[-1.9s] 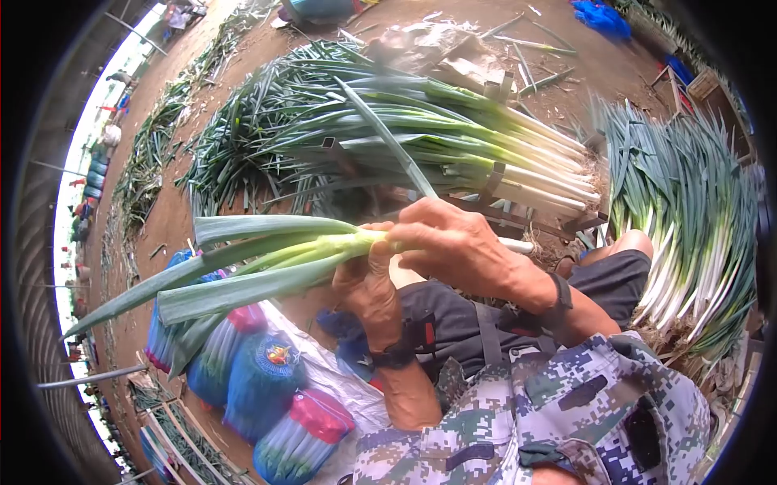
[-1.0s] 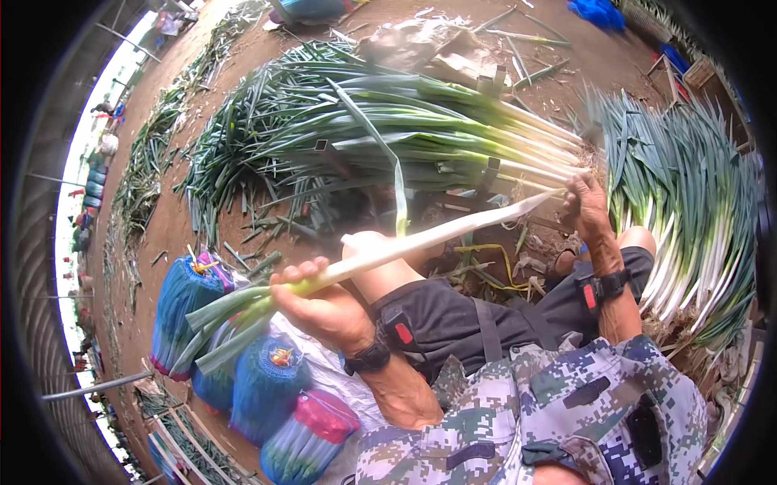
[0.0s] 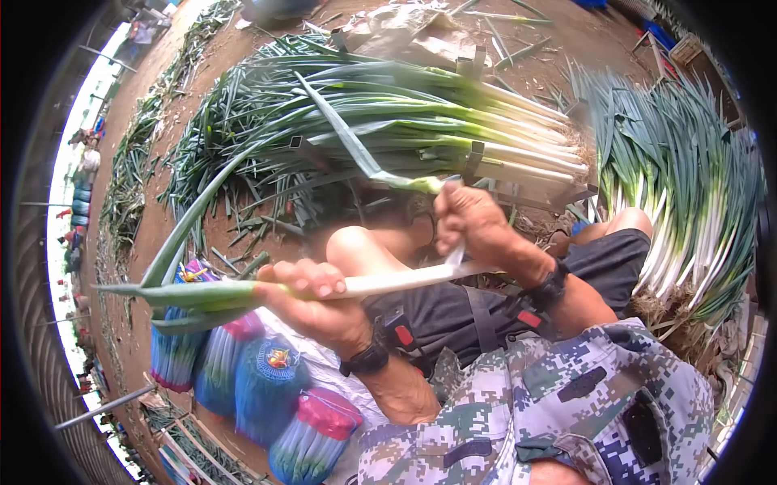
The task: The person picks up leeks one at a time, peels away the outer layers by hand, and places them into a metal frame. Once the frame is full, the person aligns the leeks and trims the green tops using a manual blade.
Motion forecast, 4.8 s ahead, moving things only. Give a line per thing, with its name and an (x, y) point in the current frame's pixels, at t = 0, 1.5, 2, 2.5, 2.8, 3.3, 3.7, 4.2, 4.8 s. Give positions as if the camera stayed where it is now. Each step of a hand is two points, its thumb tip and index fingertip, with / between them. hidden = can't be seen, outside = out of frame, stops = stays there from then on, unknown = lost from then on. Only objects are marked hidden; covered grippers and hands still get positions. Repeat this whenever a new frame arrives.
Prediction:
long leek with green leaves: (328, 289) (431, 85) (463, 90) stops
left hand: (254, 294)/(271, 268) (383, 46)/(384, 48) (405, 149)/(406, 161) (451, 141)/(449, 130) (457, 169)/(461, 162) (465, 171)/(468, 163) (456, 165)/(454, 160) (461, 152)/(455, 152) (461, 160)/(456, 150)
right hand: (451, 183)/(441, 215) (547, 98)/(545, 81) (549, 179)/(545, 165) (547, 190)/(545, 176) (547, 192)/(548, 179) (558, 184)/(560, 172) (625, 200)/(626, 198) (580, 233)/(580, 231) (595, 226)/(603, 220)

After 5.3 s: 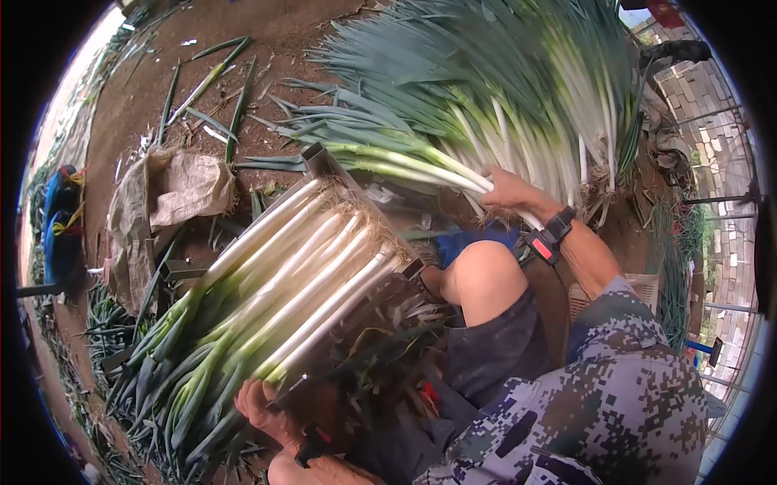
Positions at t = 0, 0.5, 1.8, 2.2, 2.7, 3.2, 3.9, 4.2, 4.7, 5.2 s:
small bunch of leeks: (395, 162) (482, 212) outside (231, 474) (231, 369) (218, 358) (222, 357) (214, 386) (251, 394) (256, 396)
left hand: (262, 387)/(257, 383) (277, 453)/(272, 442) outside outside/(199, 484) (268, 438)/(260, 426) (228, 387)/(208, 378) (249, 386)/(233, 380) (214, 415)/(195, 421) (261, 412)/(237, 402) (268, 410)/(246, 403)
right hand: (488, 199)/(482, 178) (579, 255)/(566, 223) (485, 393)/(459, 372) (518, 271)/(516, 244) (317, 327)/(296, 305) (290, 323)/(273, 311) (265, 308)/(254, 286) (273, 340)/(260, 321) (309, 352)/(309, 339) (320, 346)/(315, 333)

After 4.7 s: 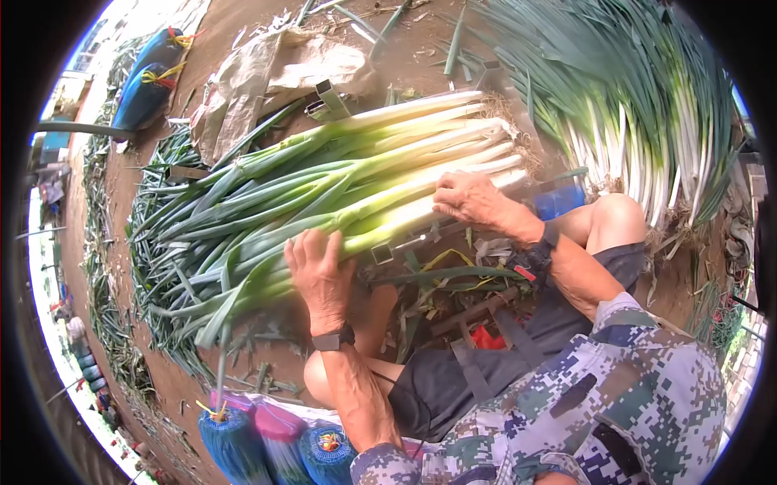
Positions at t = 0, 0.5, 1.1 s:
small bunch of leeks: (352, 230) (360, 231) (379, 205)
left hand: (347, 260)/(335, 232) (361, 255)/(345, 236) (359, 192)/(349, 156)
right hand: (437, 209)/(439, 199) (453, 204)/(452, 190) (462, 171)/(460, 156)

